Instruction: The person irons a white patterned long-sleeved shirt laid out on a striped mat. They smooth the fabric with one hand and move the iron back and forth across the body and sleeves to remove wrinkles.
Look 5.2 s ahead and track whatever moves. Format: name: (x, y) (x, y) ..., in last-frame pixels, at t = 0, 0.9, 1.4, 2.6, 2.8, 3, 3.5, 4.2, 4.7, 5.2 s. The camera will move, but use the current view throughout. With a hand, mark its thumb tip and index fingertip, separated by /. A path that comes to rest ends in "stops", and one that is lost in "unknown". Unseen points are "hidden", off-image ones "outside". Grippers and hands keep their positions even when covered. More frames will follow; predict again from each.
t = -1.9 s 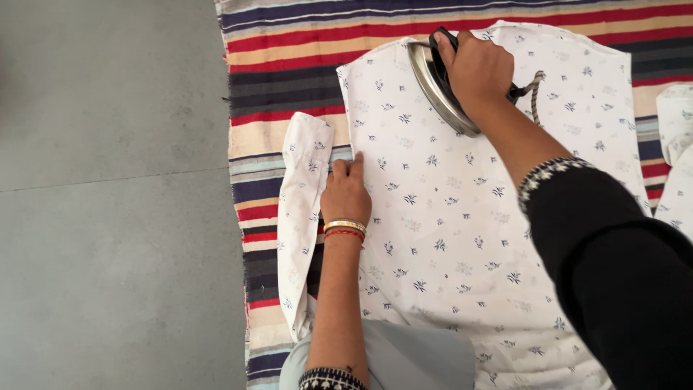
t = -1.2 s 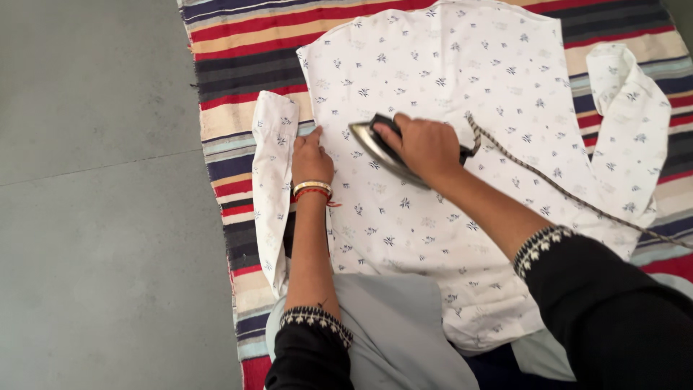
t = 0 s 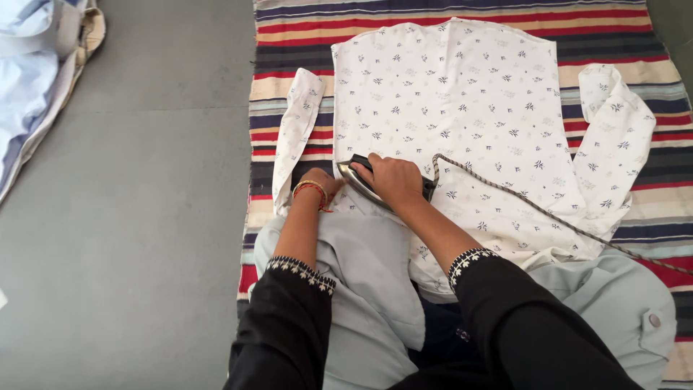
black and steel corded iron: (381, 182) (378, 158) (381, 169) (506, 206) (516, 221) (523, 217) (519, 178) (512, 170) (535, 218) (539, 185)
left hand: (345, 183)/(331, 197) (331, 200)/(316, 198) (329, 199)/(315, 195) (343, 190)/(342, 165) (393, 195)/(391, 170) (439, 194)/(436, 171) (450, 190)/(437, 164) (446, 193)/(431, 168) (444, 210)/(439, 185) (464, 176)/(460, 153)
right hand: (354, 166)/(377, 169) (357, 149)/(369, 147) (360, 164)/(371, 158) (488, 186)/(508, 190) (501, 205)/(522, 208) (508, 201)/(531, 204) (506, 150)/(525, 162) (494, 150)/(515, 156) (515, 215)/(535, 210) (523, 162)/(542, 174)

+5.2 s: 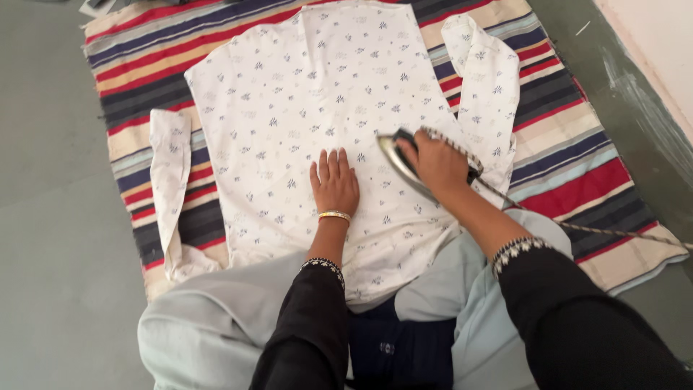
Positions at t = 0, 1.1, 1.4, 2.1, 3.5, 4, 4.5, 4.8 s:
black and steel corded iron: (420, 163) (424, 112) (419, 162) (395, 152) (378, 116) (362, 77) (357, 52) (345, 43)
left hand: (353, 171)/(342, 149) (352, 169)/(340, 140) (350, 169)/(337, 141) (332, 159)/(322, 137) (327, 130)/(311, 118) (346, 128)/(318, 107) (346, 125)/(320, 105) (339, 90)/(306, 72)
right hand: (398, 145)/(420, 150) (403, 98)/(424, 100) (400, 162)/(418, 155) (372, 142)/(396, 144) (359, 109)/(382, 105) (346, 68)/(368, 64) (337, 35)/(360, 37) (324, 21)/(347, 24)

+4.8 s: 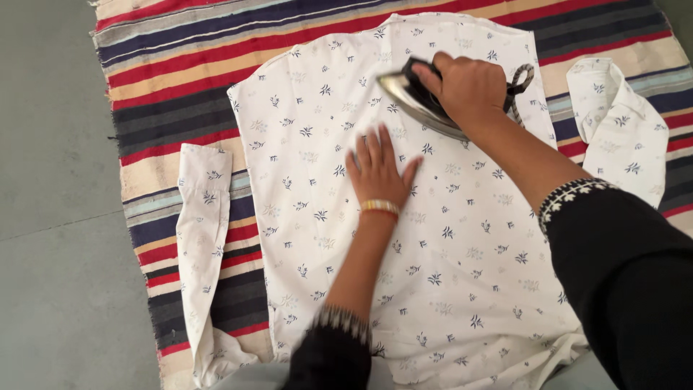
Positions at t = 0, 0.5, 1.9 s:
black and steel corded iron: (439, 99) (437, 69) (514, 113)
left hand: (419, 157)/(377, 126) (360, 71)/(350, 42) (387, 101)/(369, 69)
right hand: (417, 67)/(445, 73) (418, 39)/(449, 44) (502, 79)/(528, 94)

